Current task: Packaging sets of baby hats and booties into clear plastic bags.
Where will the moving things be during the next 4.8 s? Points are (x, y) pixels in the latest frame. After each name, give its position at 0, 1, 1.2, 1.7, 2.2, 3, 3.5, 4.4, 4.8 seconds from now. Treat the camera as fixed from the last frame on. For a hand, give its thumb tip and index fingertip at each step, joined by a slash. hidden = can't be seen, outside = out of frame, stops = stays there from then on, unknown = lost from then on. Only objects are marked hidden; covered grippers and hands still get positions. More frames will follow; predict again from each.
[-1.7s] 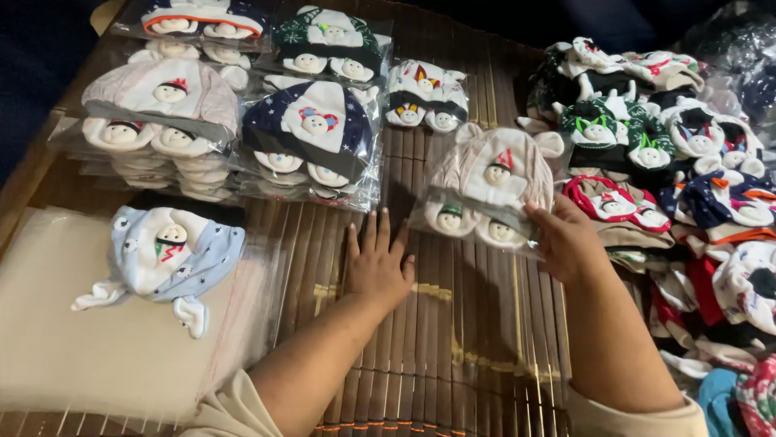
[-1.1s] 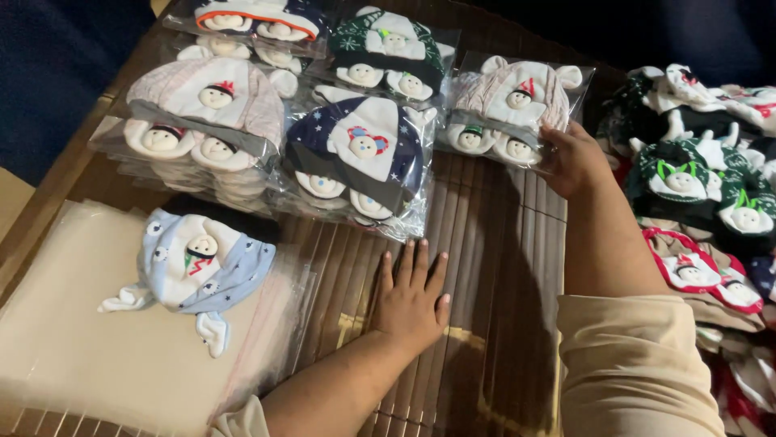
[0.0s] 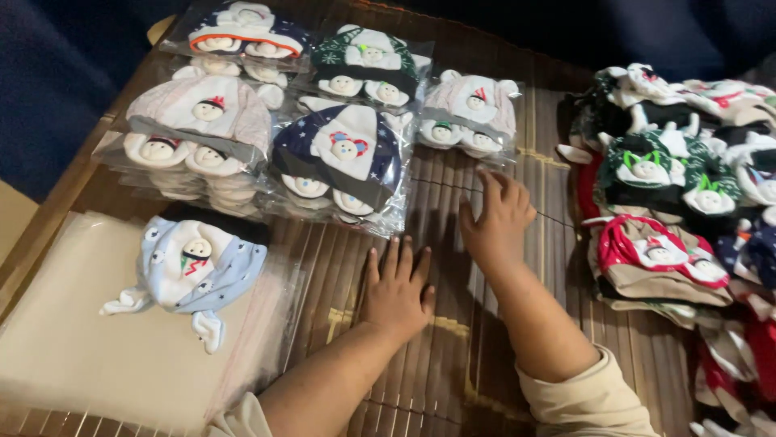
red and white baby hat: (661, 279) (661, 279) (650, 281) (645, 265) (664, 232) (510, 220) (483, 319) (477, 370) (483, 359)
red and white baby bootie: (702, 265) (702, 265) (706, 260) hidden hidden hidden (521, 344) (513, 356) (517, 358)
red and white baby bootie: (644, 245) (644, 245) (644, 246) (638, 240) hidden hidden (459, 320) (457, 347) (454, 350)
left hand: (432, 290)/(428, 250) (425, 290)/(423, 253) (425, 290)/(423, 253) (427, 290)/(425, 254) (428, 291)/(424, 252) (441, 296)/(448, 268) (415, 282)/(419, 247) (445, 316)/(448, 286) (464, 370)/(477, 330)
right hand: (463, 202)/(479, 170) (645, 306)/(653, 259) (648, 306)/(654, 257) (663, 270)/(669, 250) (707, 231)/(703, 217) (530, 212)/(532, 202) (463, 364)/(466, 332) (468, 375)/(475, 335) (465, 375)/(476, 333)

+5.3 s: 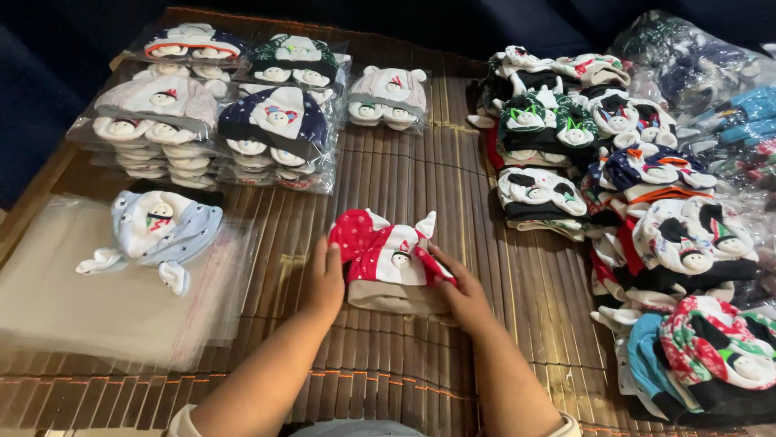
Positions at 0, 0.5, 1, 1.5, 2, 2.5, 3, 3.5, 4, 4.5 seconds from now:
red and white baby bootie: (434, 263) (459, 254) (452, 253) (454, 251) (457, 251) (464, 260) (379, 300) (407, 295) (425, 296) (425, 303)
red and white baby bootie: (350, 234) (336, 247) (330, 249) (325, 254) stops
left hand: (338, 246)/(336, 235) (331, 278)/(338, 256) (337, 272)/(333, 250) (380, 294)/(388, 261) (387, 292)/(398, 270) (393, 284)/(395, 274) (380, 273)/(386, 261) (391, 279)/(396, 262) (402, 283)/(413, 267) (399, 291)/(406, 271)
right hand: (436, 286)/(431, 255) (467, 272)/(461, 240) (450, 283)/(440, 250) (452, 280)/(443, 248) (464, 277)/(458, 242) (466, 271)/(464, 268) (382, 336)/(368, 305) (403, 317)/(403, 289) (420, 310)/(417, 289) (441, 333)/(432, 311)

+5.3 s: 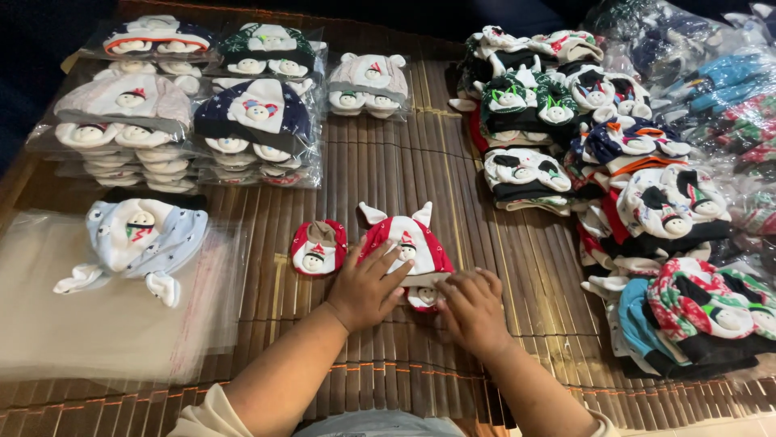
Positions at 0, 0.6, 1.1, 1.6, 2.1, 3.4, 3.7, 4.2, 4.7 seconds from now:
red and white baby bootie: (319, 248) (319, 248) (319, 248) (315, 246) (336, 240) (379, 282) (377, 285) (373, 284) hidden
left hand: (402, 287)/(413, 260) (397, 291)/(390, 241) (395, 301)/(393, 250) (407, 297)/(405, 249) (400, 286)/(396, 265) (371, 266)/(374, 256) (365, 257)/(368, 249) (370, 257)/(375, 250) (373, 266)/(379, 259)
right hand: (437, 299)/(437, 281) (424, 290)/(422, 253) (395, 297)/(388, 261) (317, 280)/(308, 249) (356, 247)/(350, 227) (383, 312)/(377, 289) (380, 309)/(376, 283) (370, 301)/(370, 271) (362, 294)/(374, 284)

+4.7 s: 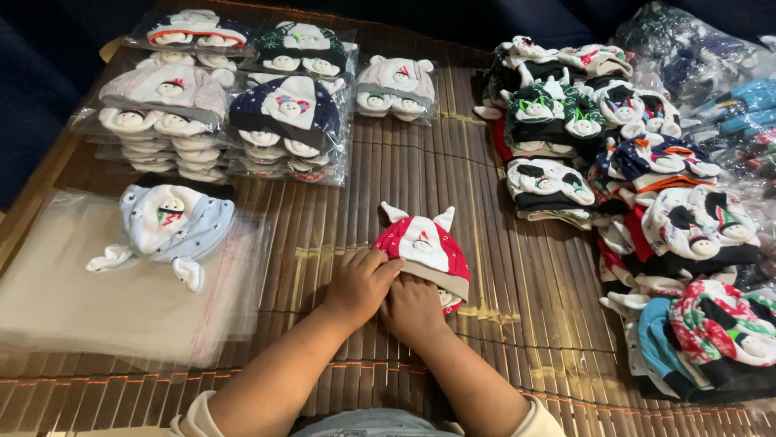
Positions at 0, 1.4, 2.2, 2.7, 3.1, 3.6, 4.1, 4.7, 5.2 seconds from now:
left hand: (397, 269)/(402, 263) (393, 298)/(394, 296) (381, 294)/(387, 283) (377, 279)/(383, 276) (400, 272)/(399, 252) (414, 279)/(411, 237) (290, 273)/(287, 230) (228, 285)/(220, 263) (230, 282)/(226, 257)
right hand: (381, 296)/(393, 287) (457, 305)/(457, 291) (463, 304)/(464, 296) (464, 305)/(467, 301) (458, 285)/(458, 271) (422, 273)/(426, 244) (423, 272)/(428, 244) (387, 299)/(389, 266) (242, 281)/(236, 252)

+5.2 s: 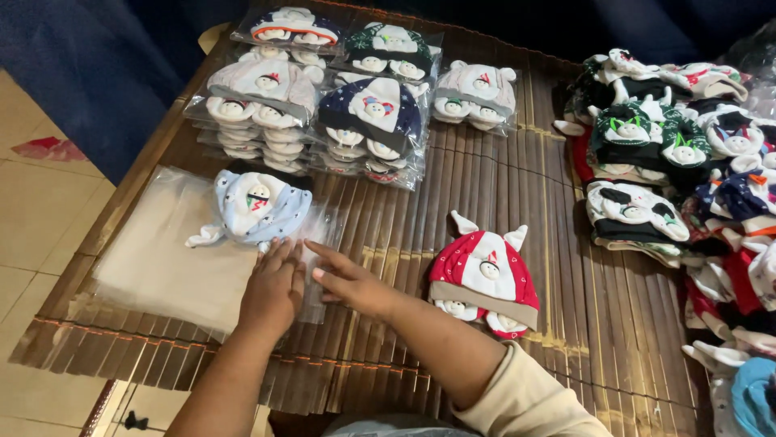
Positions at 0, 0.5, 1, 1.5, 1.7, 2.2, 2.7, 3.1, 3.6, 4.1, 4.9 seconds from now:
red and white baby hat: (486, 273) (486, 273) (486, 273) (486, 273) (486, 273) (487, 267) (498, 275) (531, 292) (527, 279) (519, 276) (543, 286)
red and white baby bootie: (507, 324) (507, 324) (507, 324) (507, 324) (507, 324) (505, 323) (518, 329) (574, 341) hidden hidden hidden
red and white baby bootie: (457, 308) (457, 308) (457, 308) (457, 308) (457, 308) (452, 307) (463, 316) (519, 345) hidden hidden hidden
clear plastic bag: (218, 252) (224, 252) (303, 270) (376, 287) (379, 295) (360, 293) (369, 277) (381, 280) (386, 284) (389, 286) (412, 274)
left hand: (301, 269)/(300, 244) (300, 268)/(297, 241) (306, 264)/(290, 239) (352, 273)/(332, 237) (381, 283)/(362, 242) (395, 273)/(399, 245) (399, 253)/(418, 228) (409, 273)/(417, 254) (415, 274)/(428, 268) (435, 290)/(443, 268) (457, 304)/(450, 271)
right hand: (318, 271)/(313, 242) (315, 269)/(322, 250) (387, 273)/(386, 249) (456, 295)/(459, 266) (500, 279)/(518, 260) (503, 290)/(534, 297) (517, 301)/(538, 294) (565, 307)/(575, 287) (545, 276)/(544, 264) (477, 324)/(488, 296) (527, 337)/(517, 304)

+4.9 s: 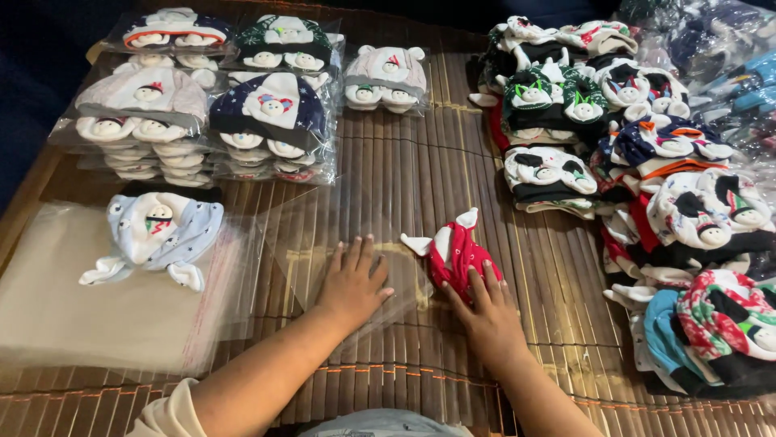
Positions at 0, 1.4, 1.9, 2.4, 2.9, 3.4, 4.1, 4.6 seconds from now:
red and white baby hat: (463, 261) (438, 313) (420, 343) (422, 340) (435, 319) (439, 292) (413, 297) (438, 295)
clear plastic bag: (342, 269) (344, 244) (345, 246) (349, 247) (347, 252) (345, 248) (349, 252) (397, 247)
left hand: (391, 292)/(381, 260) (382, 296)/(390, 266) (381, 297)/(390, 264) (387, 296)/(394, 258) (383, 294)/(394, 258) (381, 291)/(385, 272) (389, 284)/(389, 249) (436, 308)/(446, 272)
right hand: (462, 312)/(447, 282) (474, 362)/(454, 334) (466, 389)/(438, 363) (465, 383)/(440, 361) (475, 365)/(450, 330) (462, 332)/(456, 297) (428, 342)/(442, 298) (452, 337)/(468, 304)

